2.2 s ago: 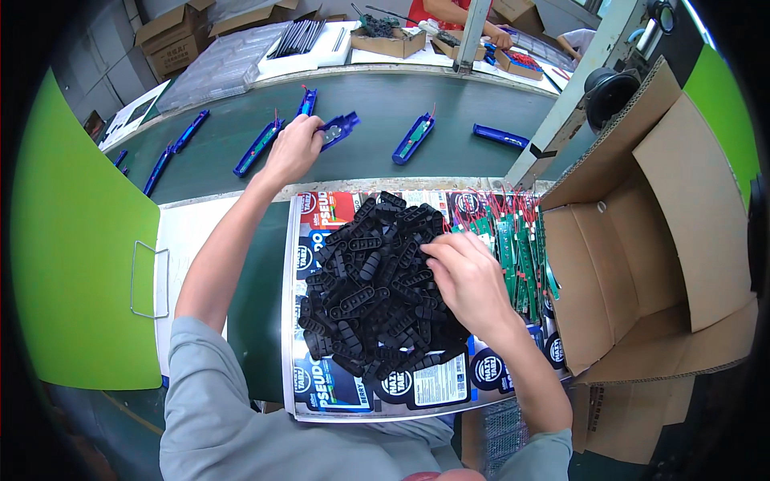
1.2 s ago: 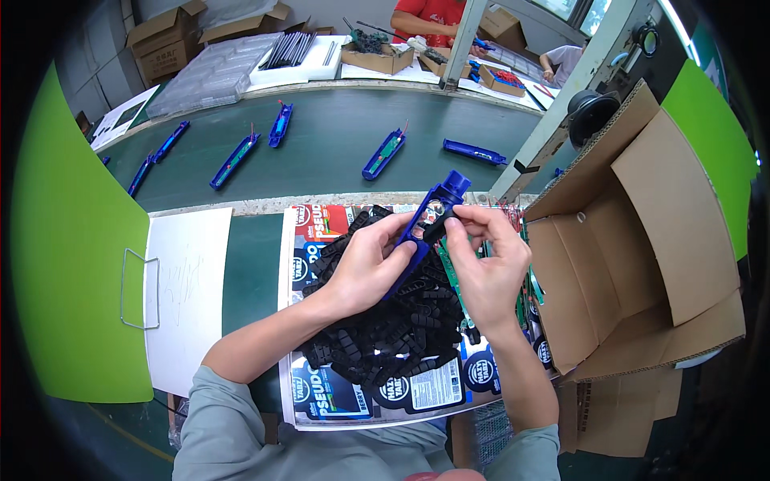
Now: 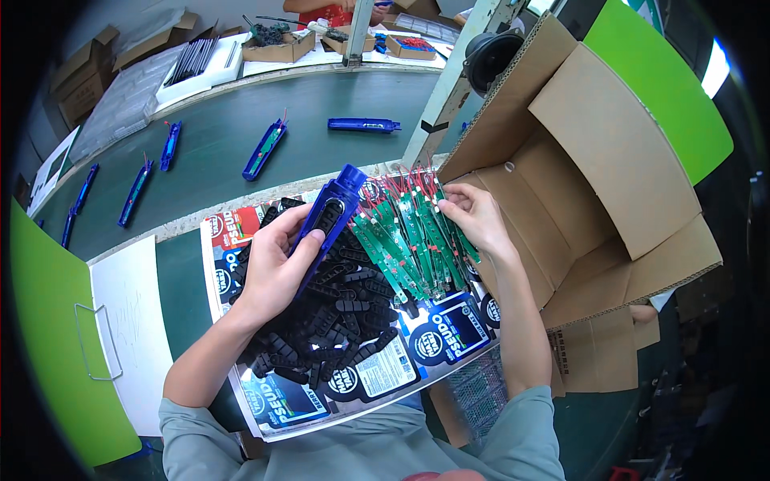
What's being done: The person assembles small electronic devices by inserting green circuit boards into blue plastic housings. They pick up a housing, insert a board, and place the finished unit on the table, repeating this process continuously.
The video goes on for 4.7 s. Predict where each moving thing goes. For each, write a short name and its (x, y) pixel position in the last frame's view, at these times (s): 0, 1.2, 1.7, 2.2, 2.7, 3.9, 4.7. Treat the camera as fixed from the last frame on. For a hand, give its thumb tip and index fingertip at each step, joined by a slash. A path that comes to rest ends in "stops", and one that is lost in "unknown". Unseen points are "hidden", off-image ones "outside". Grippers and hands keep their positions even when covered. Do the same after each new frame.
blue plastic housing: (327, 219) (308, 224) (309, 230) (310, 233) (263, 213) (390, 107) (295, 136)
blue plastic housing: (363, 124) (363, 124) (363, 124) (363, 124) (363, 124) (363, 124) (283, 140)
green circuit board: (457, 228) (336, 243) (324, 244) (312, 227) (267, 209) (392, 106) (294, 134)
left hand: (323, 234)/(327, 207) (310, 218)/(329, 195) (312, 223)/(328, 194) (328, 239)/(332, 198) (305, 221)/(307, 183) (368, 132)/(368, 125) (277, 159)/(270, 143)
right hand: (443, 203)/(446, 193) (356, 232)/(363, 196) (345, 231)/(347, 198) (342, 220)/(362, 177) (338, 249)/(355, 210) (336, 333)/(329, 316) (347, 304)/(350, 280)

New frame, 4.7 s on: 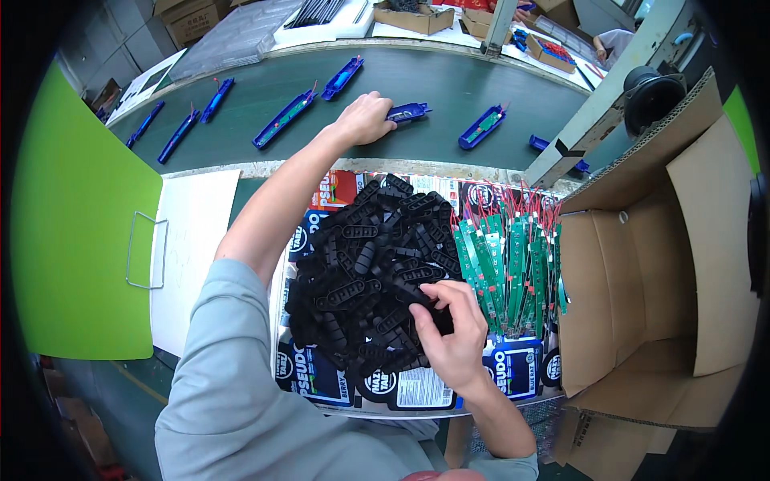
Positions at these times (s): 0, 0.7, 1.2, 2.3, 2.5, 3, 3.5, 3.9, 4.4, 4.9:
blue plastic housing: (398, 114) (423, 186) (430, 221) (446, 228) (425, 219) (392, 214) (406, 220) (414, 225) (417, 234) (428, 244)
green circuit board: hidden hidden hidden (583, 249) (601, 270) (434, 268) (412, 244) (412, 242) (412, 243) (441, 231)
black button pad: (423, 301) (485, 253) (454, 214) (455, 211) (457, 209) (453, 184) (462, 192) (465, 195) hidden hidden
left hand: (391, 126)/(387, 107) (431, 213)/(440, 176) (436, 224)/(438, 205) (432, 222)/(439, 206) (434, 220)/(442, 203) (428, 195)/(453, 178) (433, 207)/(460, 185) (436, 212)/(460, 187) (437, 216)/(461, 188) (444, 235)/(464, 200)
right hand: (416, 308)/(428, 287) (503, 261)/(512, 244) (475, 215)/(494, 194) (576, 247)/(580, 236) (624, 248)/(641, 222) (503, 241)/(525, 206) (488, 219)/(503, 197) (481, 218)/(492, 196) (478, 216)/(486, 197) (474, 218)/(494, 187)

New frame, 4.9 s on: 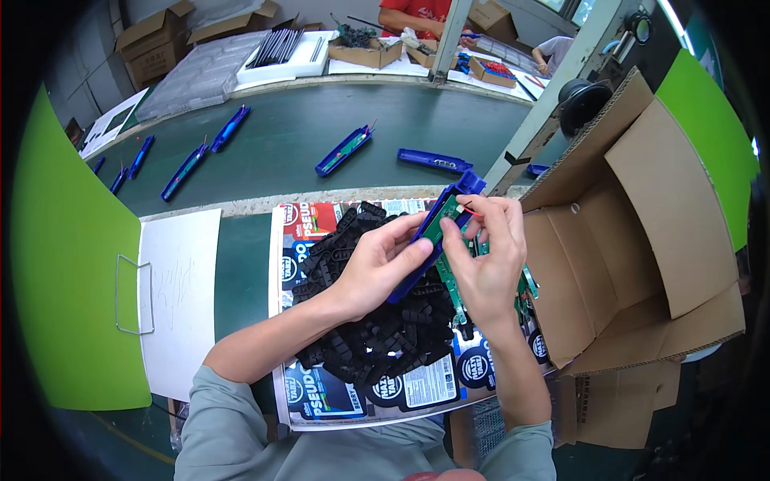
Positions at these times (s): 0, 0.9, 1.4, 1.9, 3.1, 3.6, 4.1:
blue plastic housing: (433, 237) (440, 231) (370, 171) (456, 128) (397, 149) stops
blue plastic housing: (434, 160) (434, 160) (434, 160) (434, 160) (434, 160) (371, 152) (433, 205)
green circuit board: (434, 232) (439, 226) (368, 168) (454, 127) (397, 149) stops
black button pad: hidden hidden hidden (415, 283) (420, 271) (421, 267) (460, 245)
left hand: (426, 244)/(437, 214) (422, 243)/(430, 213) (362, 179)/(362, 150) (436, 145)/(435, 133) (418, 151)/(408, 141) (366, 172)/(359, 152) (409, 230)/(417, 201)
right hand: (449, 225)/(463, 198) (443, 222)/(461, 194) (390, 303)/(389, 285) (406, 286)/(417, 265) (420, 280)/(422, 263) (430, 266)/(433, 253) (469, 248)/(477, 235)

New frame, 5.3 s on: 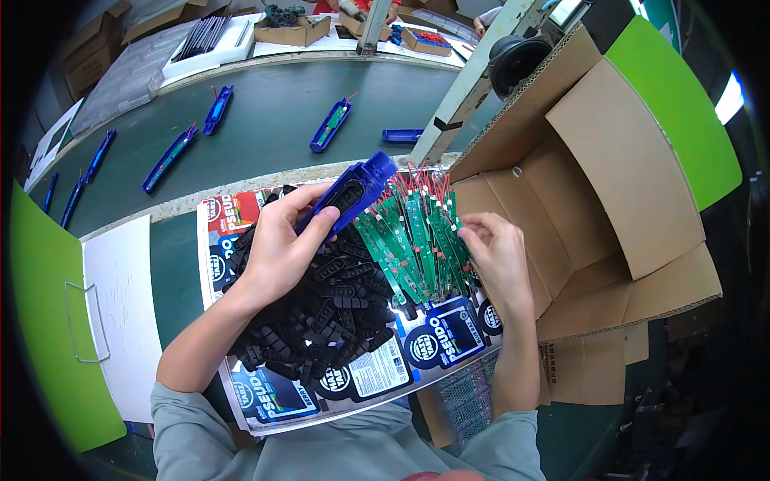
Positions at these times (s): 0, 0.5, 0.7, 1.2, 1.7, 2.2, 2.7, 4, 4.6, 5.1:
blue plastic housing: (348, 196) (330, 195) (320, 203) (318, 208) (321, 208) (329, 218) (339, 213) (290, 158) (393, 107) (402, 118)
green circuit board: (467, 247) (491, 226) (428, 219) (336, 230) (330, 228) (328, 226) (343, 210) (289, 156) (394, 104) (404, 114)
left hand: (335, 213)/(340, 189) (336, 209)/(340, 188) (340, 204)/(349, 181) (332, 195)/(356, 178) (334, 197)/(357, 177) (339, 206)/(359, 184) (349, 225)/(359, 188) (287, 164)/(291, 140) (384, 111)/(378, 103) (391, 121)/(387, 117)
right hand: (462, 230)/(466, 219) (495, 211)/(503, 193) (464, 200)/(480, 172) (380, 207)/(392, 179) (372, 208)/(379, 182) (367, 211)/(374, 181) (362, 198)/(395, 165) (327, 269)/(330, 259) (315, 282)/(317, 274) (320, 301)/(326, 289)

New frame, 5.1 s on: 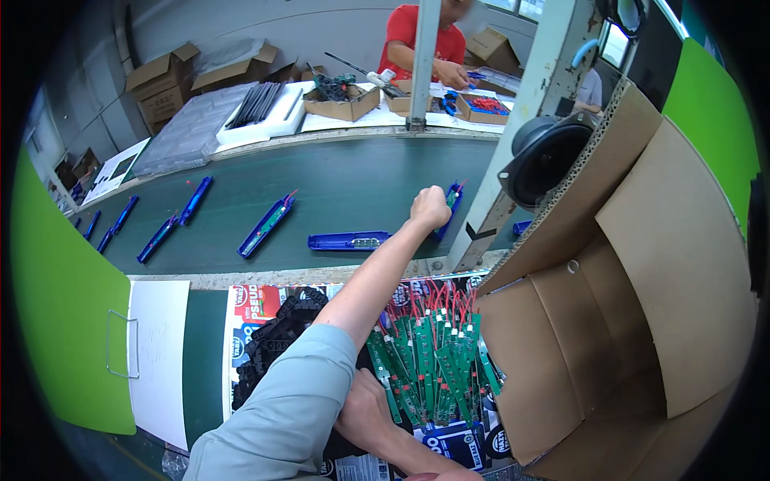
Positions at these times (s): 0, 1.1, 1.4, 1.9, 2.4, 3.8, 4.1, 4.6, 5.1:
blue plastic housing: (448, 209) (280, 226) stops
blue plastic housing: (353, 240) (326, 272) (321, 339) (314, 369) (302, 375) (285, 358) (284, 355) (283, 358) (290, 373)
green circuit board: (449, 204) (281, 226) stops
green circuit board: hidden hidden hidden hidden hidden (387, 375) (341, 357) (346, 356) (351, 344)
black button pad: hidden (366, 350) (388, 342) (365, 347) (362, 338) (356, 316) (356, 317) (356, 320) hidden
left hand: (441, 208)/(438, 203) (340, 261)/(349, 251) (341, 328)/(353, 306) (353, 355)/(359, 339) (342, 348)/(351, 329) (336, 330)/(358, 311) (324, 320)/(354, 309) (326, 324)/(353, 311) (336, 334)/(361, 321)
right hand: (323, 399)/(330, 390) (377, 358)/(382, 343) (403, 346)/(407, 332) (384, 347)/(394, 342) (449, 336)/(468, 308) (421, 363)/(439, 323) (371, 357)/(385, 326) (373, 353)/(379, 327) (367, 342)/(371, 318)

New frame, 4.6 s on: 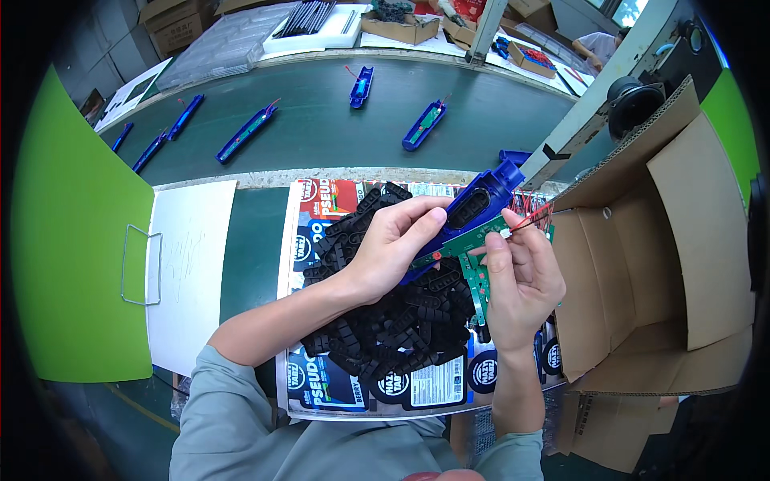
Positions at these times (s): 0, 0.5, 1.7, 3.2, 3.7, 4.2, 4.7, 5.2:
blue plastic housing: (463, 218) (464, 234) (471, 224) (437, 145) (501, 127) (511, 138) (502, 135) (502, 135)
blue plastic housing: (519, 158) (519, 158) (519, 158) (519, 158) (519, 158) (519, 158) (519, 158) (496, 139)
green circuit board: (458, 244) (463, 232) (469, 222) (437, 142) (500, 125) (511, 136) (502, 134) (502, 134)
left hand: (442, 209)/(459, 202) (446, 222)/(463, 213) (449, 238)/(461, 211) (436, 152)/(438, 142) (495, 127)/(490, 121) (507, 138)/(502, 129) (471, 136)/(462, 126) (432, 149)/(427, 142)
right hand: (488, 241)/(499, 213) (483, 228)/(500, 201) (481, 213)/(503, 192) (401, 280)/(400, 259) (400, 285)/(400, 266) (396, 300)/(402, 279) (401, 283)/(400, 264) (408, 276)/(408, 260)

